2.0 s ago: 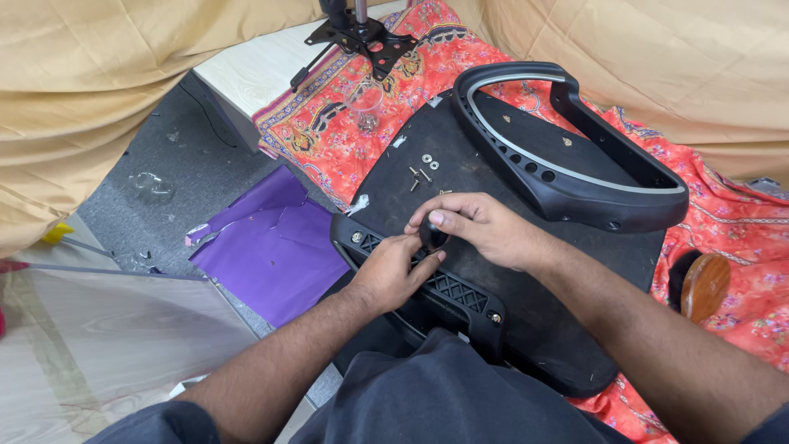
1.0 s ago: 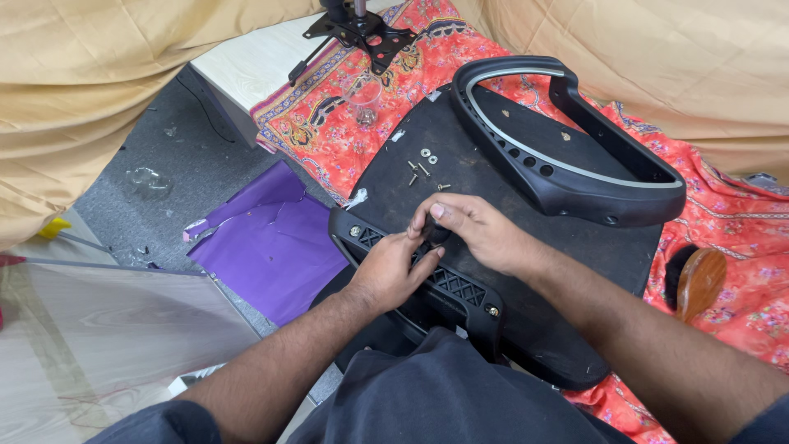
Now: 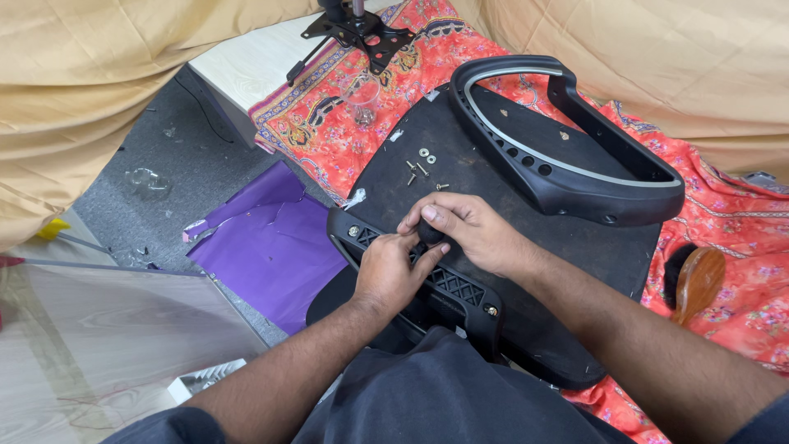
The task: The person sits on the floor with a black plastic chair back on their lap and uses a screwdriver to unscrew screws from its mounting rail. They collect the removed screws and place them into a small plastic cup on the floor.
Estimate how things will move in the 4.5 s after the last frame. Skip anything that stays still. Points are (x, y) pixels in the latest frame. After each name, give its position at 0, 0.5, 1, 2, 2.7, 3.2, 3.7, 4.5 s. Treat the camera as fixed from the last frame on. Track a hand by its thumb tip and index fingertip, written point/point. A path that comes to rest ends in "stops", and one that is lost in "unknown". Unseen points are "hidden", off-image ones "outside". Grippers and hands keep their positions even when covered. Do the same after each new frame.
right hand: (428, 210)/(409, 228) (431, 210)/(407, 213) (425, 210)/(407, 229) (432, 212)/(414, 219) (437, 202)/(407, 208) (433, 206)/(415, 217) (440, 207)/(421, 207) (436, 218)/(427, 214)

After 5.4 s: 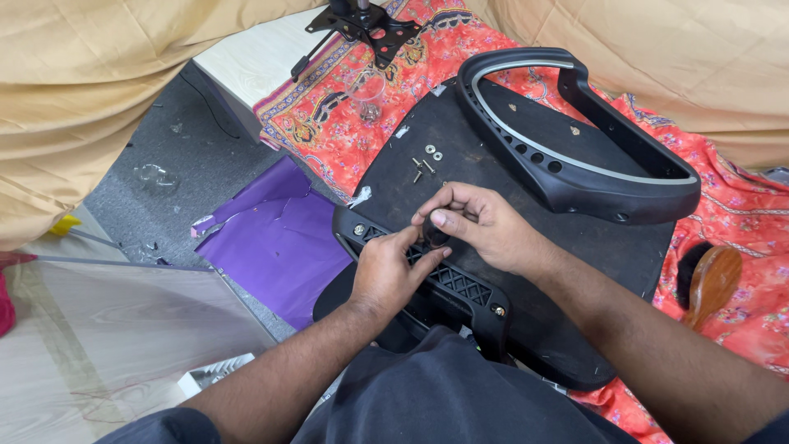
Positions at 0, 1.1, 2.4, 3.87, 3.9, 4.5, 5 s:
left hand: (448, 254)/(424, 241) (446, 252)/(433, 239) (445, 255)/(437, 232) (449, 254)/(436, 243) (449, 255)/(438, 241) (445, 257)/(429, 249) (442, 265)/(435, 255)
right hand: (436, 215)/(424, 217) (442, 218)/(422, 216) (455, 198)/(423, 205) (444, 220)/(428, 212) stops

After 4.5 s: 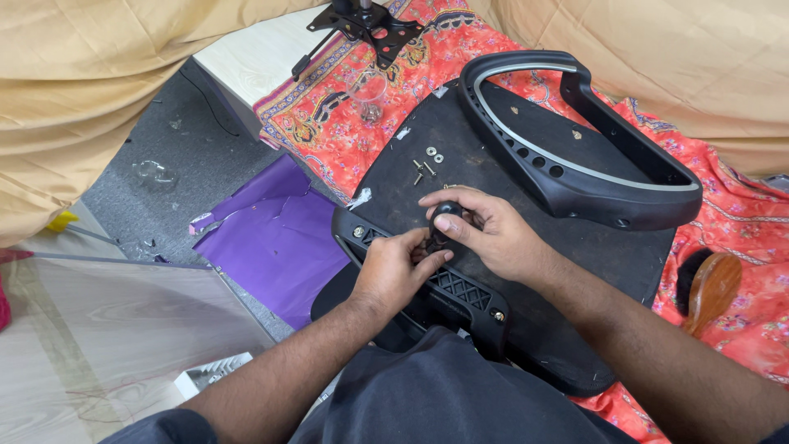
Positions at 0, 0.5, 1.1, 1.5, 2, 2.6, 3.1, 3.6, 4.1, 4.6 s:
black-handled screwdriver: (441, 226) (441, 234) (443, 231) (442, 228) (446, 232) (438, 232) (445, 224) (442, 229) (419, 247) (439, 236)
left hand: (448, 256)/(432, 248) (446, 264)/(438, 253) (448, 262)/(431, 255) (447, 256)/(439, 233) (444, 268)/(434, 242) (425, 271)/(421, 262) (423, 274)/(420, 263) (427, 277)/(422, 262) stops
right hand: (441, 223)/(424, 207) (447, 223)/(434, 217) (452, 214)/(429, 216) (447, 213)/(438, 208) (446, 214)/(430, 219) (440, 229)/(426, 215) (438, 234)/(437, 198) (432, 247)/(434, 215) (434, 245)/(423, 223) (432, 248)/(422, 213)

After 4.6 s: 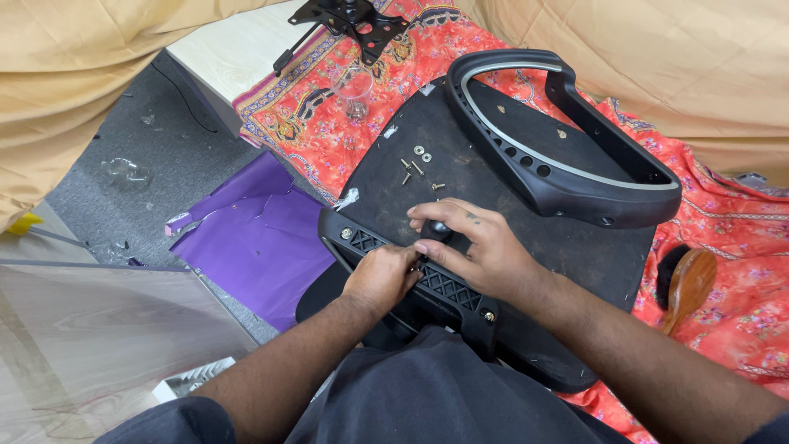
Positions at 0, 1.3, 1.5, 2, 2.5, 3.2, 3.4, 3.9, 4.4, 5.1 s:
right hand: (423, 249)/(412, 214) (432, 240)/(425, 211) (428, 241)/(425, 215) (441, 227)/(419, 220) (431, 232)/(423, 221) (434, 225)/(412, 226) (432, 229)/(417, 222) (440, 229)/(412, 228) (444, 224)/(432, 219) (431, 225)/(417, 212)

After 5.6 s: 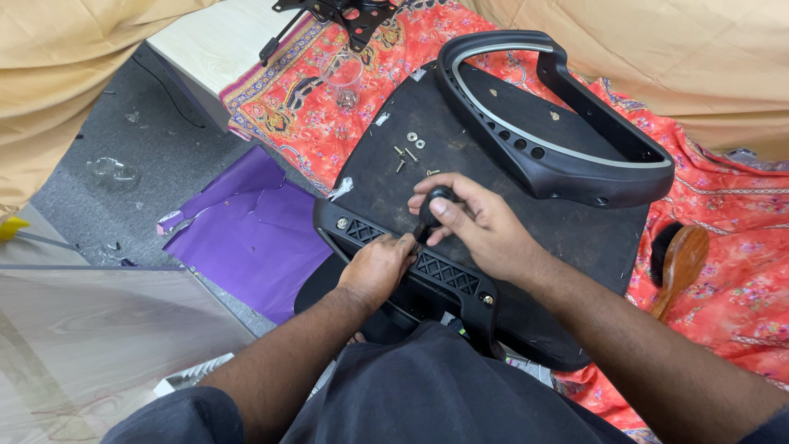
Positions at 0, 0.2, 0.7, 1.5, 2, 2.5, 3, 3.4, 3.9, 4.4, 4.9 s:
black-handled screwdriver: (430, 216) (428, 218) (439, 213) (438, 213) (433, 215) (426, 225) (435, 215) (575, 162) (548, 213) (539, 231) (537, 232)
left hand: (414, 257)/(406, 250) (414, 262)/(408, 251) (413, 262)/(410, 249) (400, 271)/(395, 240) (401, 274)/(395, 242) (401, 274)/(395, 243) (402, 274)/(395, 243) (421, 288)/(416, 268) (471, 300)/(470, 284) (466, 296)/(460, 287) (464, 292)/(459, 282)
right hand: (435, 203)/(418, 190) (432, 208)/(416, 199) (432, 229)/(427, 188) (456, 207)/(431, 173) (438, 203)/(433, 192) (429, 246)/(411, 202) (415, 226)/(435, 194) (581, 145)/(608, 127) (532, 205)/(550, 192) (533, 219)/(549, 200) (530, 225)/(547, 203)

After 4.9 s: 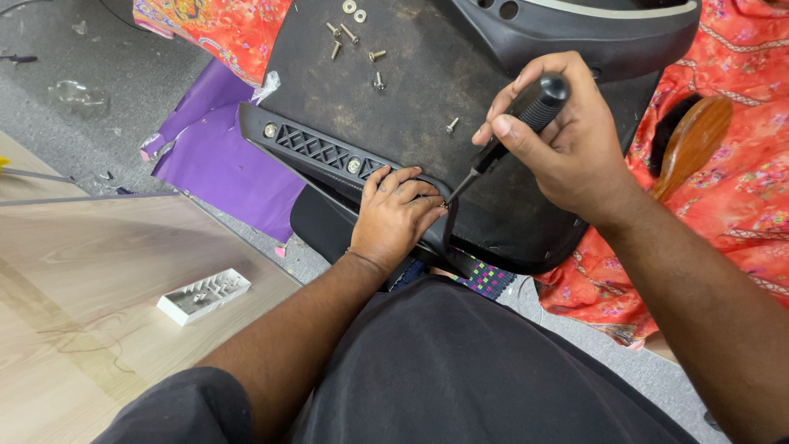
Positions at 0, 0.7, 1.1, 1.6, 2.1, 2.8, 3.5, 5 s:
black-handled screwdriver: (510, 132) (469, 151) (459, 168) (443, 155) (454, 163) (452, 161) (448, 166) (434, 168)
left hand: (444, 214)/(441, 203) (446, 215)/(440, 206) (444, 213)/(440, 202) (443, 213)/(437, 202) (443, 215)/(435, 201) (450, 256)/(435, 182) (447, 224)/(427, 187) (431, 214)/(422, 203)
right hand: (500, 124)/(523, 91) (497, 104)/(449, 133) (461, 146)/(437, 156) (456, 121)/(413, 146) (465, 138)/(431, 149) (470, 120)/(428, 150) (457, 164)/(438, 134) (439, 138)/(405, 168)

